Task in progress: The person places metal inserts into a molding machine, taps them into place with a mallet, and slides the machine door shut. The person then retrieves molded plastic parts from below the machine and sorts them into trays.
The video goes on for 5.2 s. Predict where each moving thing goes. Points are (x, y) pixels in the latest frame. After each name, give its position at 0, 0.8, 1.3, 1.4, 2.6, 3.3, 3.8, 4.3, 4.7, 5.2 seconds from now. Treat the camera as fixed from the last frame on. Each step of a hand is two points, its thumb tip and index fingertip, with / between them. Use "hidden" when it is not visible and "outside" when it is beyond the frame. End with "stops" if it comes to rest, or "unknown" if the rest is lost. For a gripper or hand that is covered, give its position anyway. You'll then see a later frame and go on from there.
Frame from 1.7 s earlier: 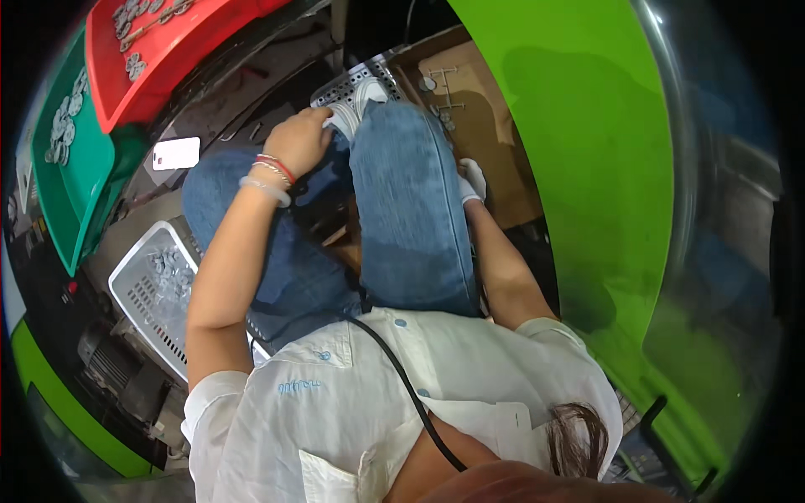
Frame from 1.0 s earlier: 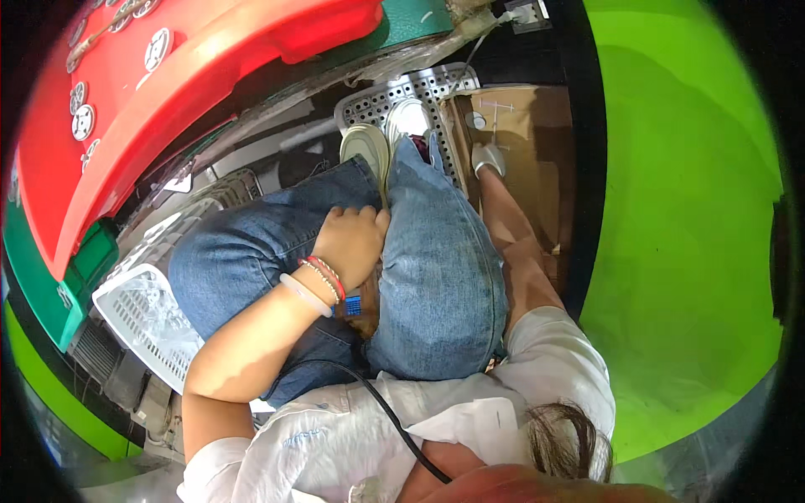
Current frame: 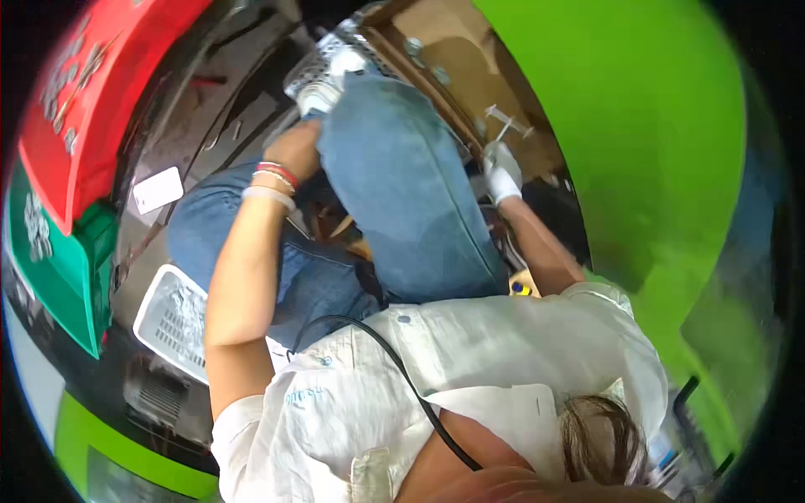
handful of small gray plastic caps: hidden hidden hidden hidden hidden hidden hidden (454, 66) (434, 60) (430, 57)
right hand: (486, 151)/(490, 151) (491, 252)/(489, 245) (481, 131)/(494, 133) (479, 127)/(494, 132) (444, 75)/(453, 80) (439, 78)/(449, 83) (438, 78)/(448, 81) (458, 52)/(453, 51) (426, 42)/(423, 47) (416, 51)/(426, 57)

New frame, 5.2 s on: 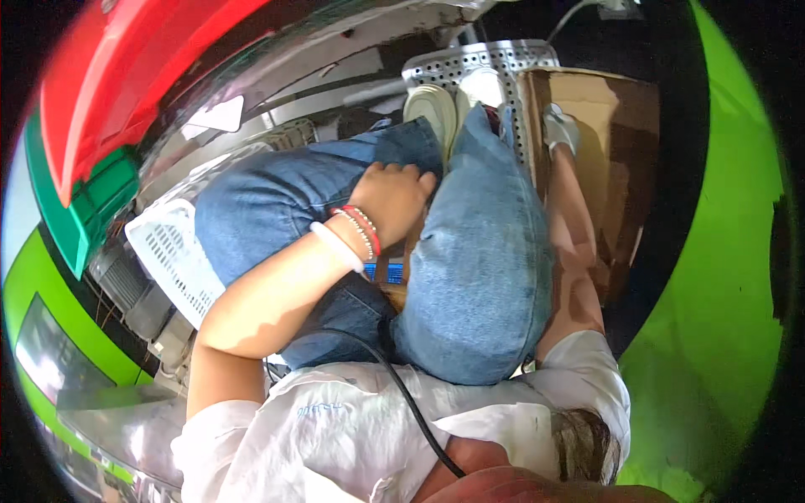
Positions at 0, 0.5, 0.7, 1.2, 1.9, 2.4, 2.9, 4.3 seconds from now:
handful of small gray plastic caps: (553, 123) (567, 135) (566, 182) (373, 430) (257, 336) (187, 218) hidden hidden
left hand: (416, 197)/(417, 188) (424, 202)/(431, 185) (430, 181)/(431, 172) (335, 409)/(380, 416) (221, 310)/(228, 329) (177, 232)/(178, 216) (180, 217)/(174, 209) (223, 193)/(229, 178)
right hand: (545, 109)/(549, 119) (569, 114)/(566, 117) (581, 156)/(579, 145) (360, 421)/(340, 434) (272, 407)/(232, 415) (524, 413)/(553, 406) (599, 282)/(620, 258) (557, 113)/(554, 115)

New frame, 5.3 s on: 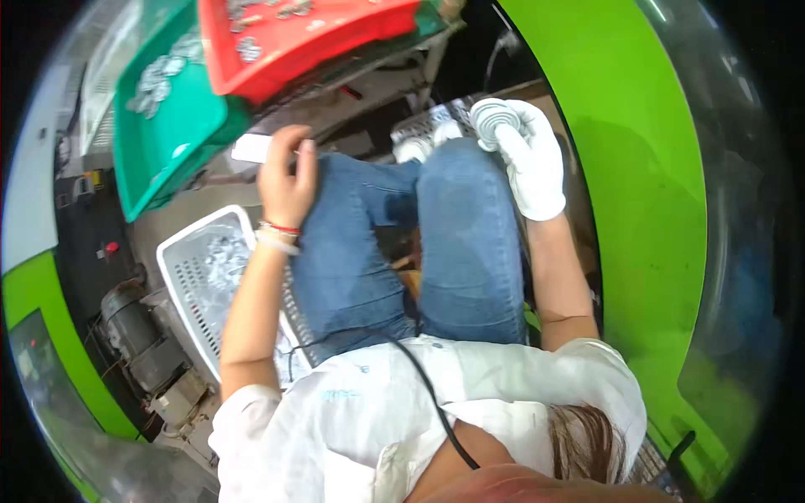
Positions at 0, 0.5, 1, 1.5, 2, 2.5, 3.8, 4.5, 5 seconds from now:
stack of gray plastic discs: (494, 122) (315, 238) (338, 261) (335, 258) (268, 304) hidden hidden hidden hidden
left hand: (313, 147)/(309, 134) (287, 234)/(304, 187) (282, 254)/(327, 210) (276, 245)/(331, 216) (257, 302)/(257, 287) (259, 332)/(257, 330) (283, 315)/(289, 320) (264, 306)/(258, 307) (277, 22)/(284, 4)
right hand: (498, 130)/(498, 108) (348, 263)/(334, 216) (351, 254)/(332, 226) (380, 186)/(362, 176) (357, 196)/(350, 186) (364, 194)/(359, 184) (346, 234)/(346, 223) (334, 139)/(336, 141) (330, 156)/(335, 155)

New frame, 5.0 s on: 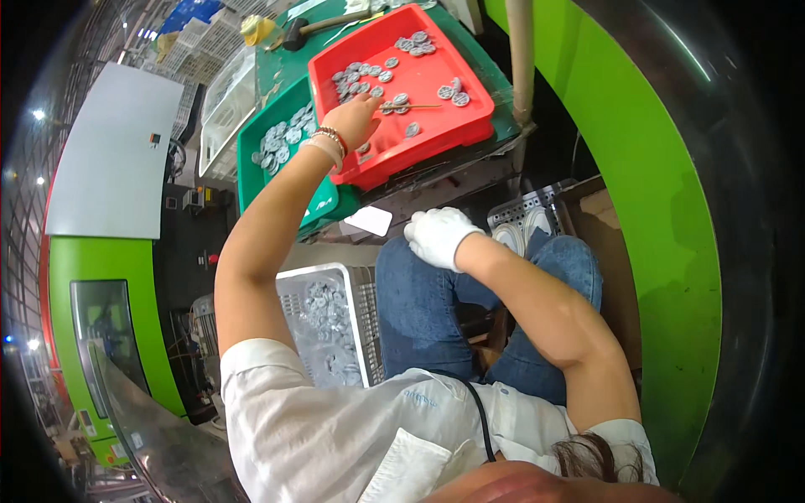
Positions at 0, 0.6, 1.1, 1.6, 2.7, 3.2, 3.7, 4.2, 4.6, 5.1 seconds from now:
thin brass rod with pale tip: (409, 107) (419, 102) (437, 96) stops
handful of round metal inserts: (357, 79) (357, 79) (370, 79) hidden (355, 66) (367, 66) (365, 64) (377, 85) (379, 84) (354, 59)
left hand: (376, 121)/(380, 105) (395, 84)/(411, 74) (403, 80)/(389, 71) (375, 65)/(372, 69) (338, 46)/(364, 39) (357, 45)/(379, 39) (356, 43)/(374, 49) (393, 93)/(380, 84) (394, 97)/(383, 86) (347, 44)/(359, 45)
right hand: (417, 242)/(422, 240) (419, 241)/(424, 239) (426, 236)/(425, 235) (429, 234)/(430, 232) (434, 251)/(438, 243) stops

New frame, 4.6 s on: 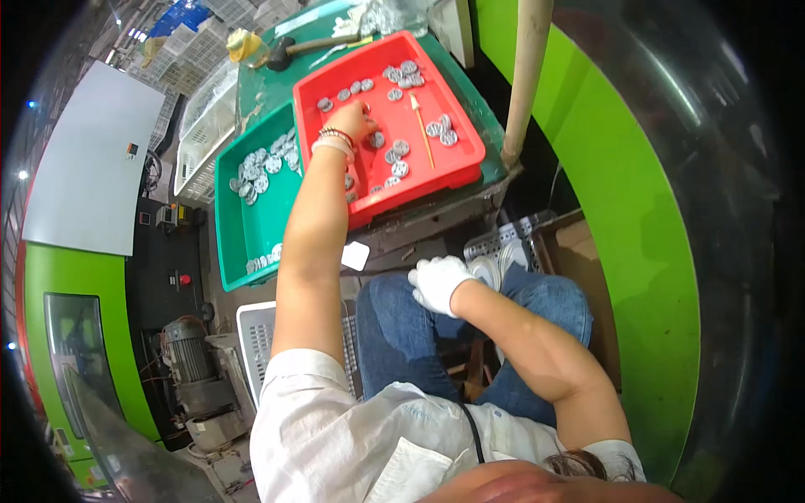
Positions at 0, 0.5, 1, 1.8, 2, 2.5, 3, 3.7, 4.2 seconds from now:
handful of round metal inserts: (364, 113) (344, 88) (311, 92) (325, 98) (326, 99) stops
left hand: (378, 127)/(366, 115) (335, 70)/(347, 72) (293, 78)/(303, 67) (315, 74)/(324, 78) (317, 74)/(324, 78) stops

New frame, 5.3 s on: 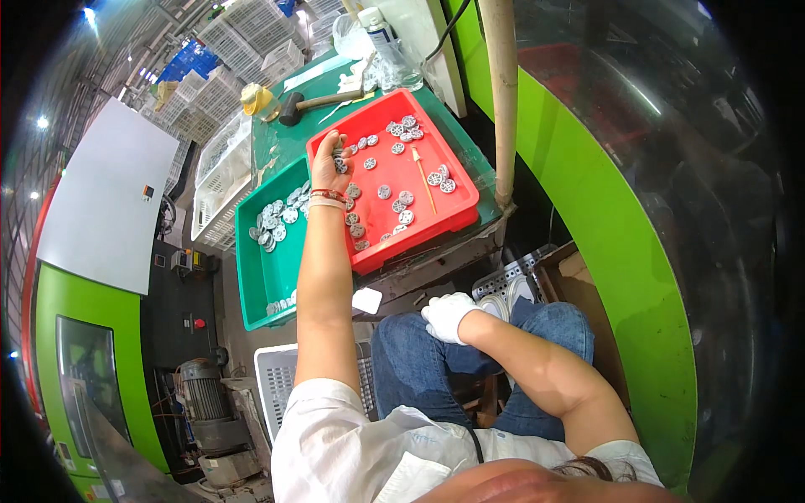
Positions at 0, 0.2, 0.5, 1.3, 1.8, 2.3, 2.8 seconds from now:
handful of round metal inserts: (340, 158) (340, 159) (345, 155) (400, 288) (399, 283) (395, 293) (413, 295)
left hand: (333, 133)/(336, 133) (335, 134)/(336, 132) (345, 133)/(342, 130) (415, 289)/(413, 282) (411, 285)/(411, 279) (410, 287)/(410, 281) (416, 278)/(419, 270)

